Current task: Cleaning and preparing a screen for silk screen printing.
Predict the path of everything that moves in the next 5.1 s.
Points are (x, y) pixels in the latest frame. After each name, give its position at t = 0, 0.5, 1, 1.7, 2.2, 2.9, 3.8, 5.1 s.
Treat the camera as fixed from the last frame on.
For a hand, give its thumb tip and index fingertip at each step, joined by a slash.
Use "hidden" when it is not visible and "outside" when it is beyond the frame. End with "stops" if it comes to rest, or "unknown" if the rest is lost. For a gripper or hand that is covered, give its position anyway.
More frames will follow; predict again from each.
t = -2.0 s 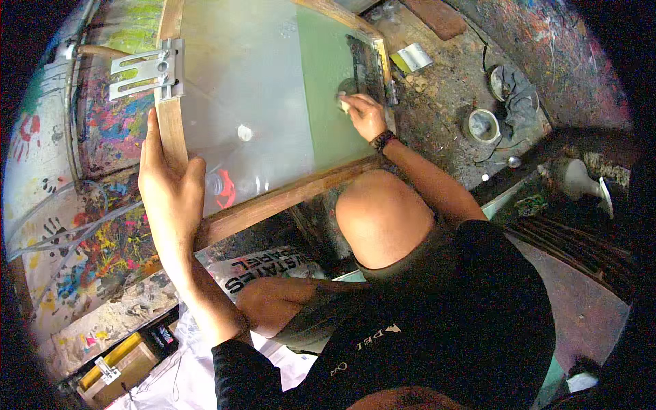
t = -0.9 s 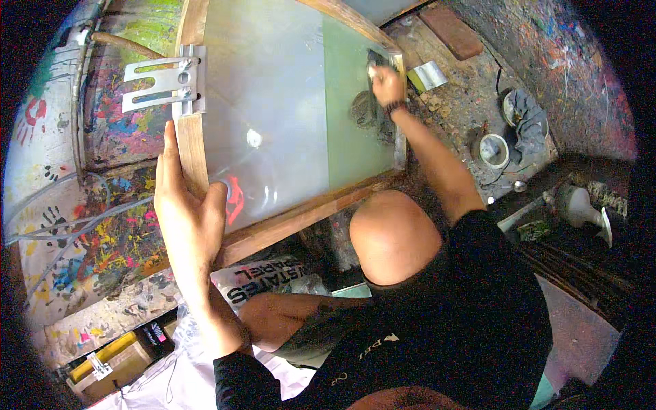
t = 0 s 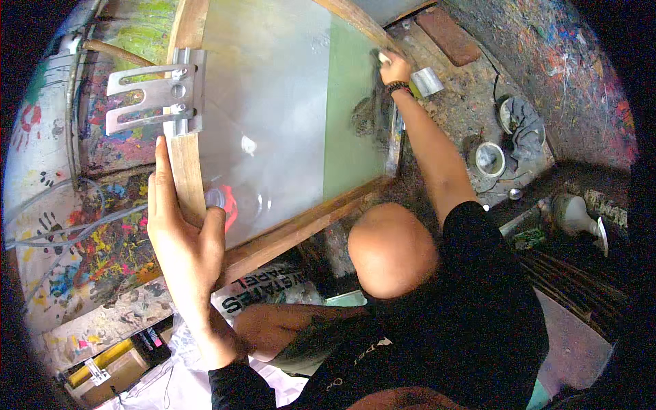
wooden silk screen frame with metal clamp: (287, 123) (282, 127) (284, 138) (263, 149) (262, 151) (261, 145) stops
small ink-stained sponge: (383, 58) (395, 96) (394, 93) (382, 85) (358, 96) (363, 82) (352, 80) (343, 99)
left hand: (203, 210)/(162, 132) (202, 223)/(164, 161) (214, 237)/(138, 185) (244, 291)/(196, 269) (246, 295)/(202, 276) (252, 299)/(212, 278) (254, 285)/(205, 257) (251, 282)/(203, 251)
right hand: (384, 65)/(381, 56) (394, 98)/(396, 91) (390, 95)/(394, 89) (388, 89)/(388, 79) (361, 103)/(365, 93) (364, 85)/(366, 78) (350, 82)/(350, 76) (346, 113)/(346, 106)

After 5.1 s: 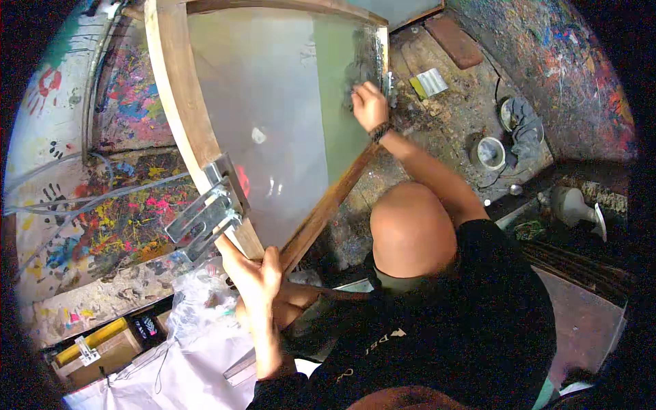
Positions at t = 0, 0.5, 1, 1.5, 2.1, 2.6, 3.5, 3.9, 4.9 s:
wooden silk screen frame with metal clamp: (287, 115) (281, 121) (279, 113) (278, 113) (274, 108) (280, 116) (303, 122) (297, 121) (302, 119)
small ink-stained sponge: (356, 91) (358, 118) (363, 90) (370, 113) (369, 99) (382, 120) (409, 93) (399, 40) (412, 39)
left hand: (262, 250)/(217, 215) (262, 249)/(211, 220) (256, 253)/(213, 223) (257, 252)/(203, 230) (256, 253)/(206, 230) (254, 238)/(211, 214) (278, 268)/(228, 242) (278, 270)/(226, 247) (278, 272)/(228, 247)
right hand: (358, 105)/(358, 98) (356, 114)/(357, 108) (365, 96)/(366, 90) (369, 116)/(371, 109) (370, 106)/(371, 101) (378, 120)/(380, 115) (407, 95)/(411, 90) (401, 46)/(402, 40) (414, 42)/(416, 37)

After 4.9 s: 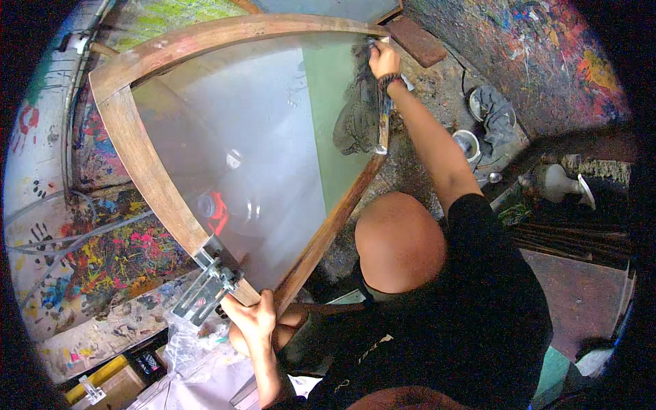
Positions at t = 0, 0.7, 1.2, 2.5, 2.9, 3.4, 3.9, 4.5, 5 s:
small ink-stained sponge: (371, 44) (376, 73) (356, 58) (358, 50) (369, 45) (371, 49) (363, 51) (354, 58) (362, 56)
right hand: (373, 47)/(375, 42) (374, 75)/(377, 73) (363, 65)/(361, 56) (359, 56)/(356, 49) (371, 50)/(372, 45) (371, 54)/(370, 48) (369, 58)/(367, 50) (361, 65)/(357, 56) (362, 64)/(360, 56)

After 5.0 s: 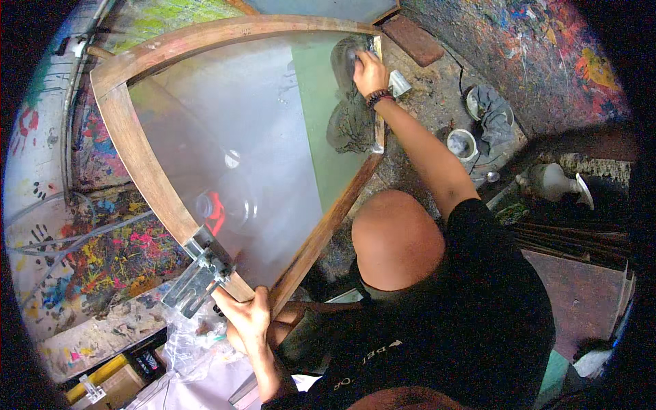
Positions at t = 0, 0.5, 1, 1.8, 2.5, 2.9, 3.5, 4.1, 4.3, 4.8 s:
small ink-stained sponge: (357, 55) (343, 52) (360, 70) (368, 45) (365, 43) (361, 78) (367, 116) (357, 120) (345, 78) (337, 79)
right hand: (358, 64)/(356, 56) (348, 61)/(345, 54) (362, 75)/(362, 68) (368, 53)/(370, 47) (368, 48)/(368, 41) (363, 83)/(361, 76) (369, 119)/(367, 113) (360, 122)/(357, 114) (351, 80)/(346, 74) (343, 88)/(345, 81)

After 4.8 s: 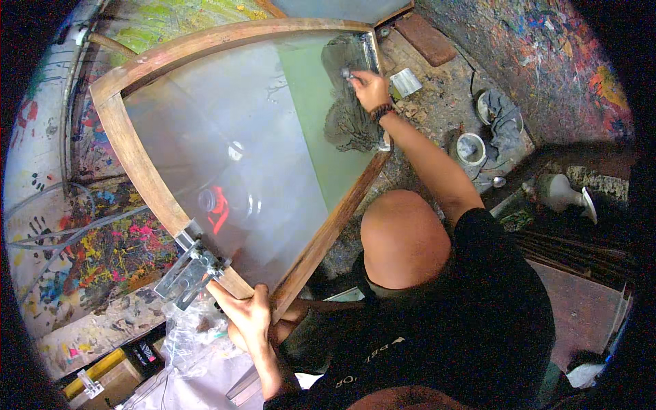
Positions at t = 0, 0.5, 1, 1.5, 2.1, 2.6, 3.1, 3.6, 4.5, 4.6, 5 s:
small ink-stained sponge: (347, 75) (351, 93) (358, 81) (346, 77) (352, 107) (366, 112) (361, 66) (366, 56) (370, 84) (370, 96) (365, 71)
right hand: (353, 84)/(356, 77) (353, 94)/(354, 86) (363, 83)/(361, 75) (355, 85)/(352, 80) (357, 112)/(357, 104) (370, 115)/(370, 108) (364, 71)/(365, 61) (367, 61)/(367, 51) (374, 91)/(373, 83) (375, 102)/(373, 95) (367, 79)/(366, 71)

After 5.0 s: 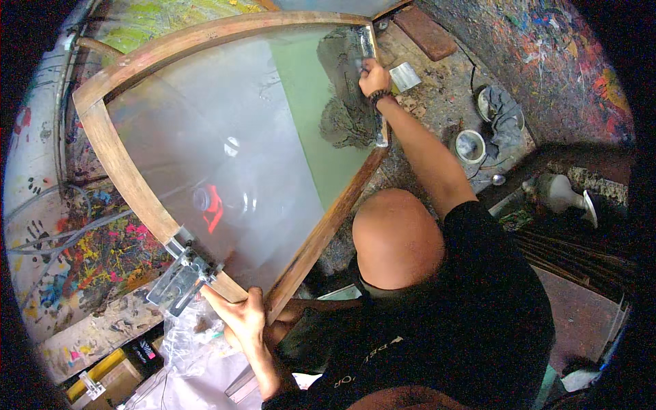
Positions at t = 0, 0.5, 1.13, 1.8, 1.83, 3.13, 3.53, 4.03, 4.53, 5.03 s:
small ink-stained sponge: (362, 66) (364, 78) (365, 79) (367, 95) (365, 97) (364, 82) (368, 75) stops
right hand: (364, 73)/(364, 65) (367, 78)/(366, 70) (370, 83)/(370, 77) (369, 98)/(370, 89) (367, 100)/(369, 92) (369, 88)/(368, 78) (367, 80)/(368, 71) stops

